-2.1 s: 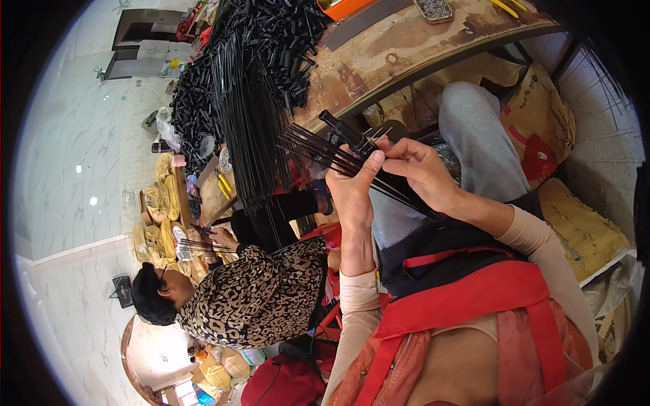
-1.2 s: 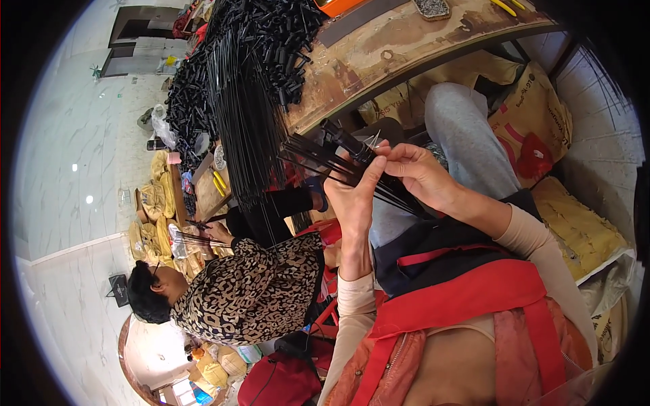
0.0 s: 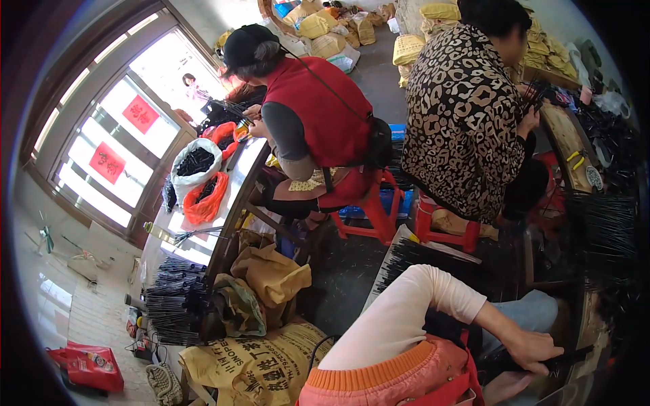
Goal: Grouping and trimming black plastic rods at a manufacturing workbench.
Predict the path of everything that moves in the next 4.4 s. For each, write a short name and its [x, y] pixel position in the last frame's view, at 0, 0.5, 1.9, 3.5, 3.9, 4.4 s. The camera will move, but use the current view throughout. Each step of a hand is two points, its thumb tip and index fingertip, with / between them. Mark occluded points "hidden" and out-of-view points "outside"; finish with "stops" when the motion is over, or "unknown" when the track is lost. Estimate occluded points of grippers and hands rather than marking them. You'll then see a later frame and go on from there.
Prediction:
bundle of black umbrella ribs with plastic runner: [543, 359] [543, 370] [545, 384] [545, 361] [543, 362] [532, 348]
yellow-handled cutting pliers: hidden hidden outside [540, 398] [530, 404] [513, 390]
left hand: [538, 378]/[548, 357] [534, 384]/[543, 369] [539, 400]/[539, 398] [541, 381]/[545, 382] [541, 379]/[546, 378] [526, 362]/[524, 359]
right hand: [526, 367]/[542, 362] [515, 382]/[520, 375] outside outside/[538, 397] outside/[524, 403] [524, 393]/[502, 403]

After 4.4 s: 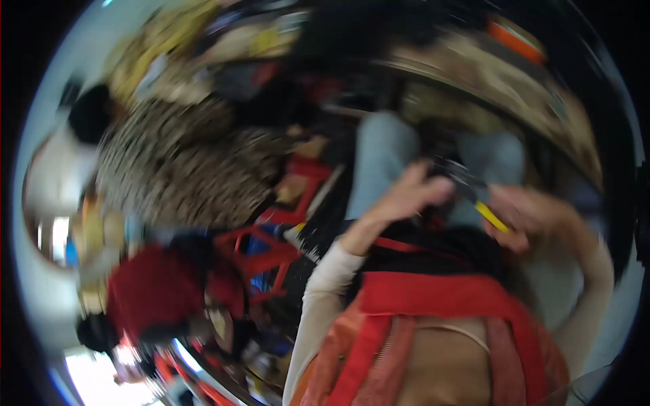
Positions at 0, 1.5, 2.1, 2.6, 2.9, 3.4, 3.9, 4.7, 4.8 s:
bundle of black umbrella ribs with plastic runner: [439, 171] [465, 164] [467, 173] [473, 160] [477, 164] [475, 159] [473, 163] [468, 149] [473, 152]
yellow-handled cutting pliers: [481, 205] [531, 181] [547, 200] [545, 204] [546, 192] [546, 190] [540, 201] [543, 181] [549, 185]
left hand: [451, 185]/[449, 182] [484, 177]/[476, 184] [484, 190]/[476, 193] [494, 175]/[494, 156] [503, 180]/[503, 162] [499, 176]/[502, 166] [494, 178]/[496, 170] [487, 169]/[482, 162] [489, 172]/[485, 166]
right hand: [492, 192]/[491, 223] [516, 191]/[517, 156] [522, 220]/[513, 189] [523, 222]/[525, 200] [526, 214]/[539, 186] [533, 210]/[537, 187] [518, 212]/[526, 203] [507, 200]/[501, 228] [506, 204]/[504, 231]

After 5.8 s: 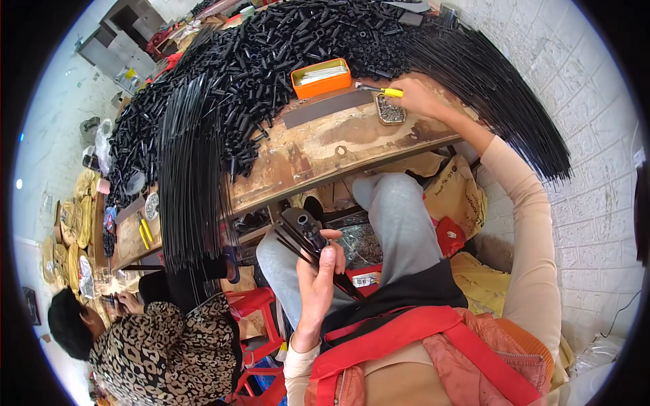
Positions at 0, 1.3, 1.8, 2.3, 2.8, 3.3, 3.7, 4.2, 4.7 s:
bundle of black umbrella ribs with plastic runner: [315, 249] [298, 290] [309, 286] [309, 288] [313, 269] [290, 304] [240, 317] [255, 298] [294, 282]
yellow-handled cutting pliers: [386, 91] [337, 236] [344, 241] [346, 244] [360, 236] [319, 213] [253, 236] [264, 228] [309, 215]
left hand: [329, 246]/[337, 236] [291, 292]/[309, 255] [302, 289]/[324, 250] [302, 290]/[324, 251] [330, 280]/[341, 280] [273, 307]/[305, 268] [218, 320]/[243, 284] [232, 298]/[254, 261] [278, 278]/[299, 246]
right hand: [389, 100]/[388, 93] [328, 268]/[325, 265] [332, 272]/[333, 269] [330, 272]/[331, 274] [344, 252]/[333, 241] [312, 236]/[316, 232] [259, 259]/[262, 252] [262, 247]/[264, 239] [306, 236]/[305, 229]

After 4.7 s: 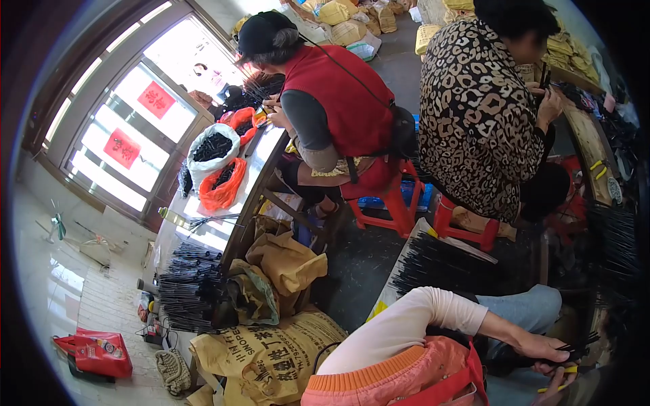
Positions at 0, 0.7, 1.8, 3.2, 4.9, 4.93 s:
bundle of black umbrella ribs with plastic runner: [551, 355] [534, 367] [536, 362] [550, 350] [599, 336] [600, 327]
yellow-handled cutting pliers: [569, 377] [549, 388] [552, 383] [546, 403] hidden hidden
left hand: [567, 354]/[566, 369] [549, 368]/[545, 382] [549, 363]/[539, 377] [557, 353]/[545, 367] [621, 310]/[622, 313] [621, 298]/[622, 303]
right hand: [560, 367]/[563, 366] [543, 377]/[545, 378] [545, 374]/[546, 374] [523, 402]/[525, 395] unknown

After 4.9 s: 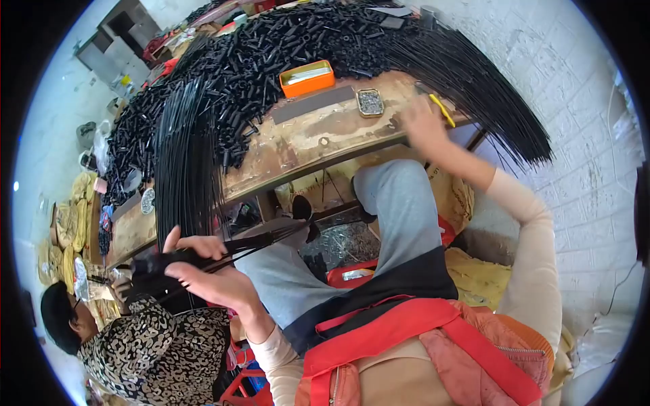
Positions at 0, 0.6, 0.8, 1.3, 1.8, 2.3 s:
bundle of black umbrella ribs with plastic runner: [208, 256] [367, 206] [351, 245] [352, 245] [323, 254] [338, 242]
left hand: [163, 270]/[177, 229] [287, 229]/[316, 224] [333, 240]/[346, 242] [342, 238]/[340, 227] [311, 242]/[305, 244] [332, 234]/[329, 224]
right hand: [405, 130]/[405, 122] [451, 185]/[456, 161] [364, 252]/[363, 229] [347, 238]/[350, 223] [319, 249]/[325, 235] [336, 224]/[344, 213]

